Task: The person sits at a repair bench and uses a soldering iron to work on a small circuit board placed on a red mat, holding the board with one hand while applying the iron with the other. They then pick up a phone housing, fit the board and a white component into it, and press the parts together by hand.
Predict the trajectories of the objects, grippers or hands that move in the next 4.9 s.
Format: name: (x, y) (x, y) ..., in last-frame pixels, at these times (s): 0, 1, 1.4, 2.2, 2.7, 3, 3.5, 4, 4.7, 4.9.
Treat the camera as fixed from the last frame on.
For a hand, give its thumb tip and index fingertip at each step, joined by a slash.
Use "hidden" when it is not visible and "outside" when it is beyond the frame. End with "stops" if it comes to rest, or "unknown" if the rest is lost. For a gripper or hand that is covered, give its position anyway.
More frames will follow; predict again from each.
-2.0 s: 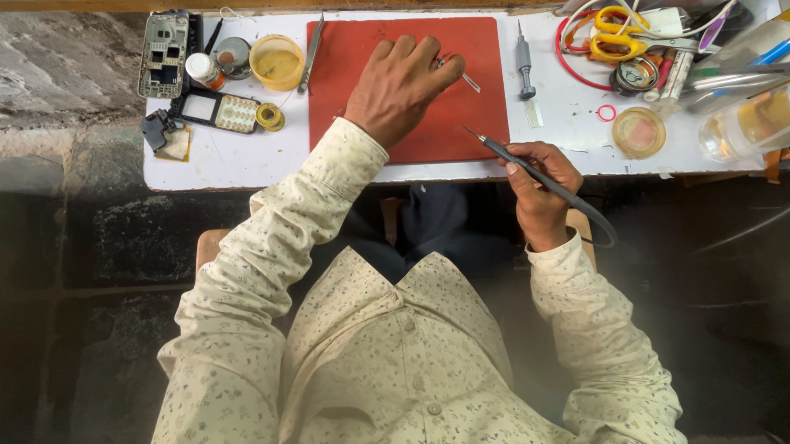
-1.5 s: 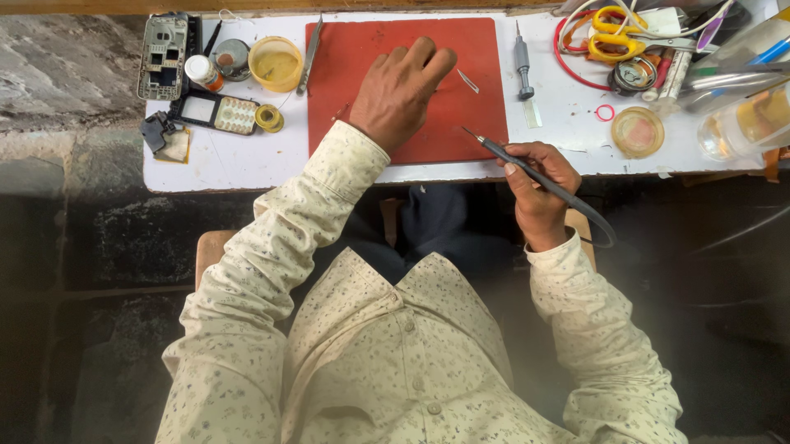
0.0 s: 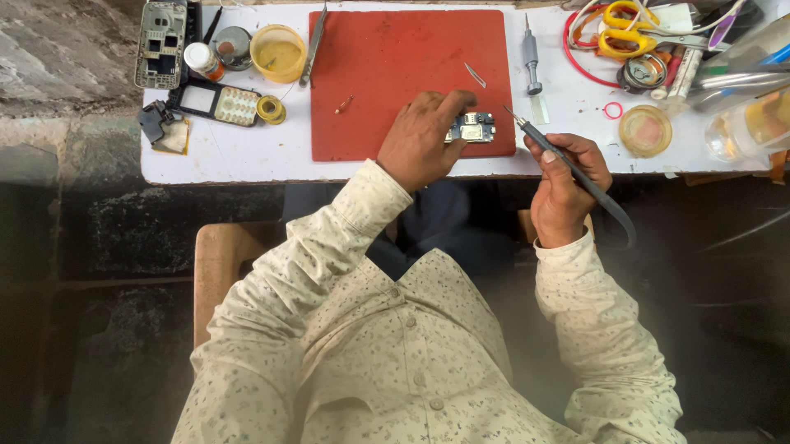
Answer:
black soldering iron: (563, 159) (532, 155) (531, 154) (512, 144) (518, 140) (519, 141) (518, 141) (486, 164) stops
tiny component with thin wires: (343, 106) (349, 104) (358, 113) (408, 125) (404, 122) (404, 117) (425, 135) (428, 148) stops
left hand: (460, 140)/(470, 104) (343, 108)/(332, 109) (367, 113)/(355, 107) (403, 125)/(404, 120) (398, 123)/(399, 118) (398, 119)/(397, 116) (421, 139)/(420, 128) (425, 149)/(426, 125) (425, 154)/(421, 143) (422, 151)/(418, 146)
right hand: (548, 151)/(554, 139) (511, 140)/(508, 125) (508, 139)/(507, 126) (473, 141)/(473, 115) (474, 139)/(482, 114) (476, 140)/(482, 115) (477, 138)/(482, 114) (448, 155)/(454, 141) stops

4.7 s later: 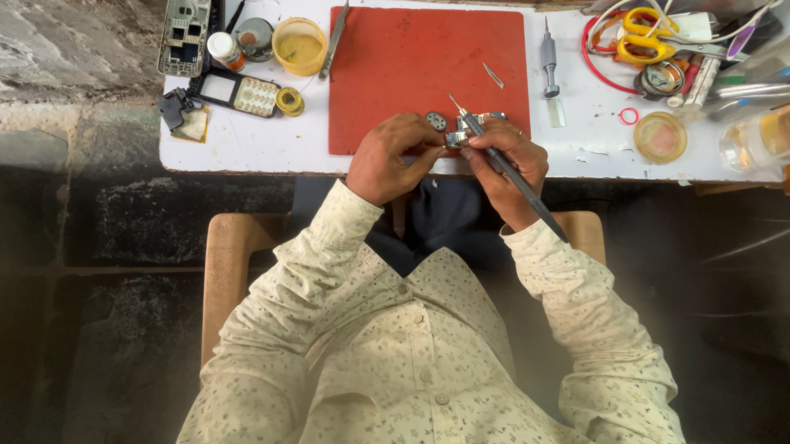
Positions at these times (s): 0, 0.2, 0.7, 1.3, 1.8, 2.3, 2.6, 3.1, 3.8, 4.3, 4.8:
black soldering iron: (504, 166) (502, 167) (541, 160) (543, 172) (539, 182) (511, 179) (498, 172) (505, 169) (497, 172) (546, 175) (534, 190)
left hand: (439, 152)/(436, 141) (436, 149)/(433, 144) (425, 148)/(419, 144) (423, 146)/(419, 144) (425, 146)/(420, 145) (429, 148)/(422, 144) (431, 152)/(422, 145) (430, 152)/(429, 143) (434, 149)/(426, 141) (430, 143)/(424, 141) (425, 146)/(421, 144)
right hand: (464, 150)/(474, 143) (463, 152)/(473, 141) (504, 141)/(516, 128) (519, 155)/(523, 136) (505, 162)/(511, 149) (486, 153)/(483, 144) (458, 152)/(465, 138) (467, 148)/(475, 138) (463, 149)/(469, 139) (518, 156)/(527, 138) (502, 169)/(506, 157)

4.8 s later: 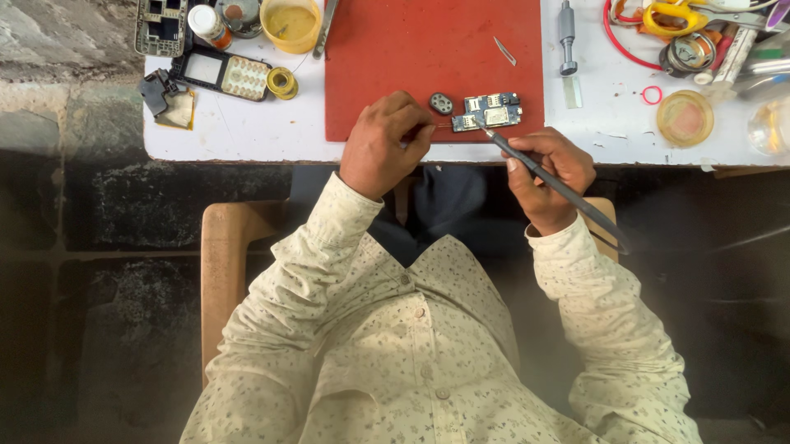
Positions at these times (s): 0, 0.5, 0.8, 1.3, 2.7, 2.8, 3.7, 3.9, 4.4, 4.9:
right hand: (512, 154)/(517, 141) (505, 154)/(510, 141) (502, 158)/(508, 144) (501, 158)/(505, 143) stops

